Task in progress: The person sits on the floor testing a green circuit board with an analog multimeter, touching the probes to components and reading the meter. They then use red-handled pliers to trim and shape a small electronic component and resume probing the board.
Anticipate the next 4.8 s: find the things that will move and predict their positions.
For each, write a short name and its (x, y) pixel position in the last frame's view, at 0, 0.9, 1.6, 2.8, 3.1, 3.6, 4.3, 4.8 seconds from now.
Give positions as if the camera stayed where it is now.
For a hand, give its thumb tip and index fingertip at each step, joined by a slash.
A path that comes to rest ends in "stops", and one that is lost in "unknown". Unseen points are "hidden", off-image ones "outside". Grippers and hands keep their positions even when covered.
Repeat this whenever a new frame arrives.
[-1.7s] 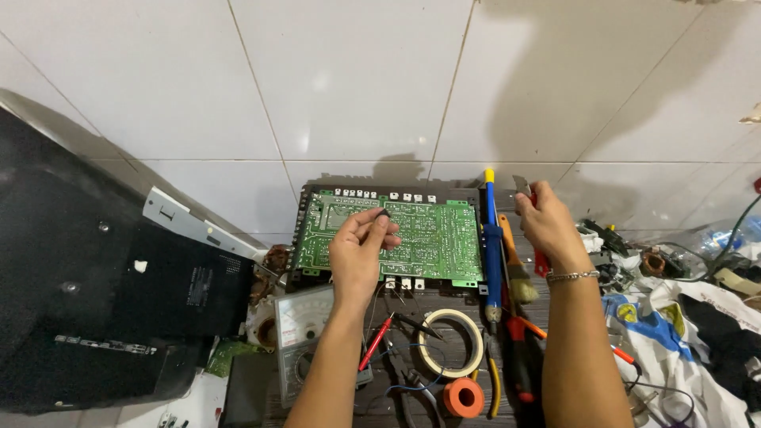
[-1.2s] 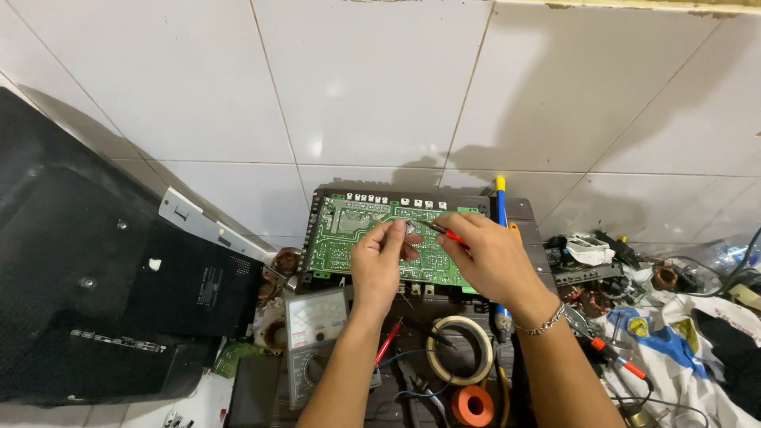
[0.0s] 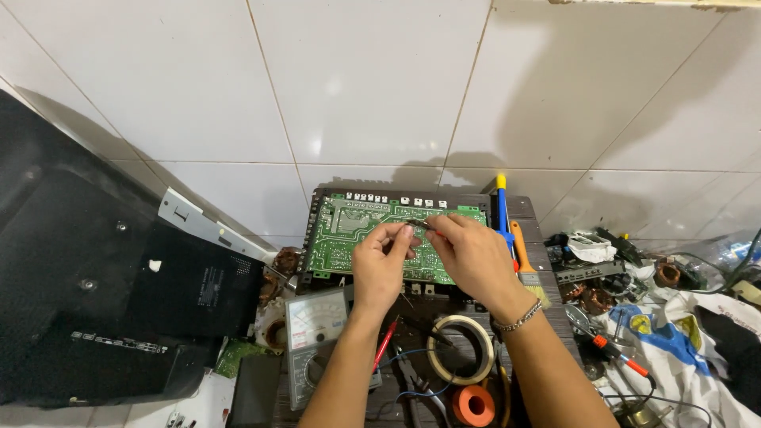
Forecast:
red utility knife: (433, 229) (441, 219) (451, 227) (430, 227) (434, 227) (483, 208) (464, 197) (454, 193)
small black electronic component: (408, 225) (405, 224) (407, 223) (405, 226) (408, 224) (399, 194) (405, 166) (407, 163)
left hand: (410, 230)/(415, 228) (412, 231)/(405, 221) (403, 227)/(407, 223) (401, 230)/(404, 225) (403, 228)/(406, 223) (395, 201)/(397, 188) (402, 181)/(405, 159) (412, 180)/(406, 156)
right hand: (433, 233)/(434, 233) (437, 225)/(437, 221) (435, 224)/(436, 220) (428, 230)/(428, 231) (430, 230)/(430, 232) (464, 207)/(458, 196) (447, 194)/(442, 182) (436, 192)/(432, 172)

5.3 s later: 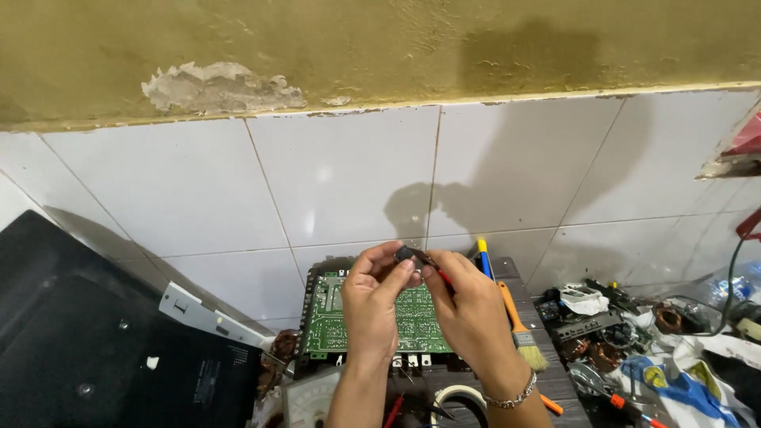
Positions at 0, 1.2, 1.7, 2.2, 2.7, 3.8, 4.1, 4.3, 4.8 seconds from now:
red utility knife: (445, 277) (463, 272) (447, 275) stops
right hand: (428, 275)/(422, 254) (444, 268)/(444, 254) (430, 272)/(426, 260) (428, 273)/(426, 260) (426, 273)/(425, 262) (423, 269)/(420, 253) stops

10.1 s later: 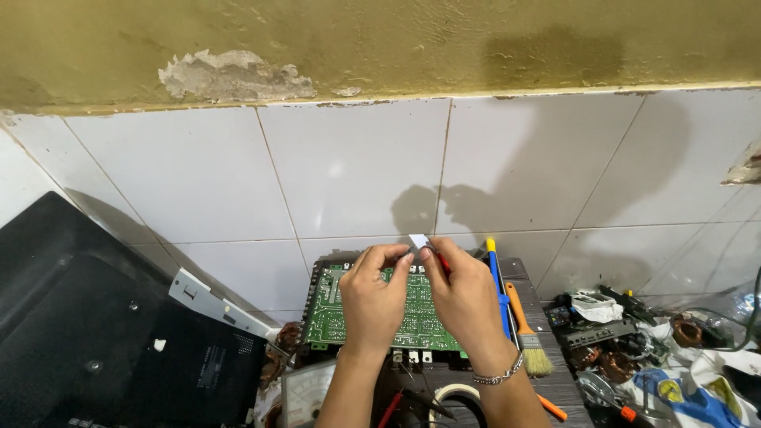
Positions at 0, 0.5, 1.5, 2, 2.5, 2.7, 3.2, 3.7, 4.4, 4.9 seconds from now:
red utility knife: (444, 260) (444, 261) (461, 252) (446, 260) (452, 262) (451, 262) (449, 264) stops
right hand: (426, 253)/(423, 246) (428, 255)/(421, 251) (445, 244)/(442, 237) (427, 253)/(425, 245) (432, 253)/(425, 246) (431, 254)/(425, 245) (428, 255)/(425, 246) (431, 253)/(427, 246) (427, 255)/(422, 251) (425, 254)/(419, 253)

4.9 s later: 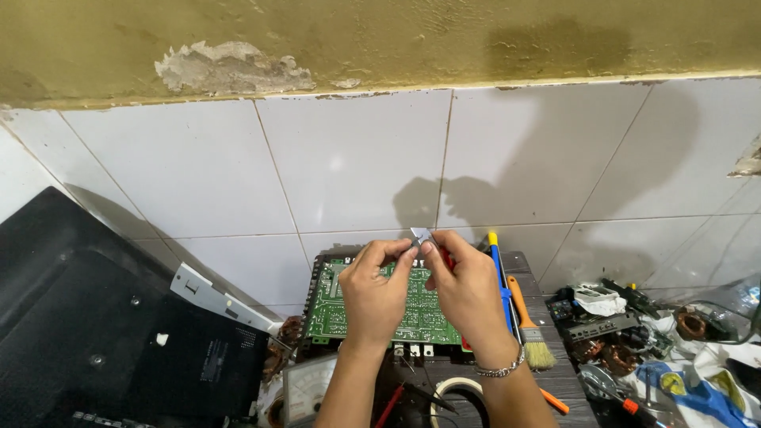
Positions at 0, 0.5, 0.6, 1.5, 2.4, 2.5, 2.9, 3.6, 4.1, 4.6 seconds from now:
red utility knife: (446, 256) (454, 252) (450, 251) (455, 250) (446, 252) (444, 254) (454, 251) (443, 254) (460, 245) (478, 260)
left hand: (413, 250)/(411, 245) (412, 246)/(399, 236) (411, 246)/(398, 236) (398, 242)/(395, 239) (404, 245)/(400, 241) (403, 244)/(400, 241) (402, 245)/(399, 241) (404, 248)/(402, 243) (410, 248)/(403, 242) (405, 252)/(399, 240)
right hand: (425, 249)/(420, 247) (435, 243)/(423, 234) (432, 244)/(420, 235) (438, 238)/(426, 229) (429, 246)/(419, 234) (427, 249)/(417, 238) (436, 240)/(422, 234) (427, 247)/(416, 236) (446, 236)/(438, 228) (486, 231)/(497, 222)

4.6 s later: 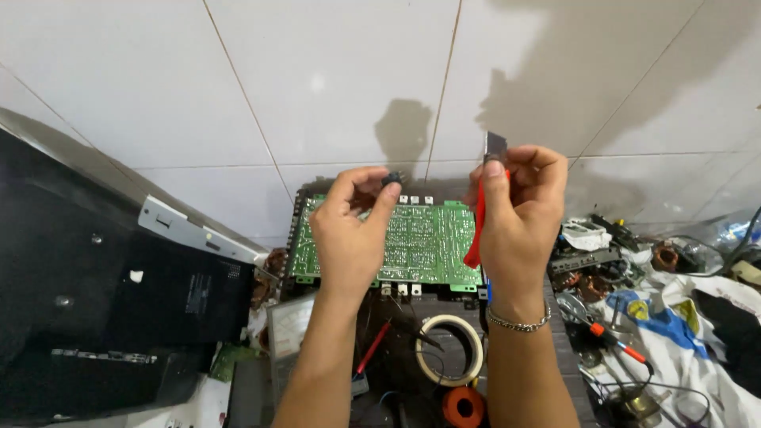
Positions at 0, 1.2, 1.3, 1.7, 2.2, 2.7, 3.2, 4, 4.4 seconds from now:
red utility knife: (483, 200) (537, 298) (532, 298) (530, 296) (533, 305) (541, 308) (535, 290) (538, 293) (547, 295)
small black electronic component: (392, 180) (319, 306) (294, 338) (228, 394) (310, 353) (360, 328) (357, 344) (355, 342) (353, 336)
left hand: (394, 187)/(387, 173) (311, 314)/(312, 310) (283, 345)/(284, 342) (221, 406)/(223, 400) (305, 357)/(303, 357) (362, 333)/(353, 331) (358, 351)/(347, 349) (354, 347)/(345, 347) (350, 343)/(344, 342)
right hand: (497, 164)/(512, 153) (543, 266)/(550, 264) (536, 265)/(542, 263) (534, 264)/(540, 261) (528, 282)/(537, 273) (532, 291)/(540, 275) (527, 270)/(534, 258) (530, 271)/(550, 255) (471, 306)/(471, 262)

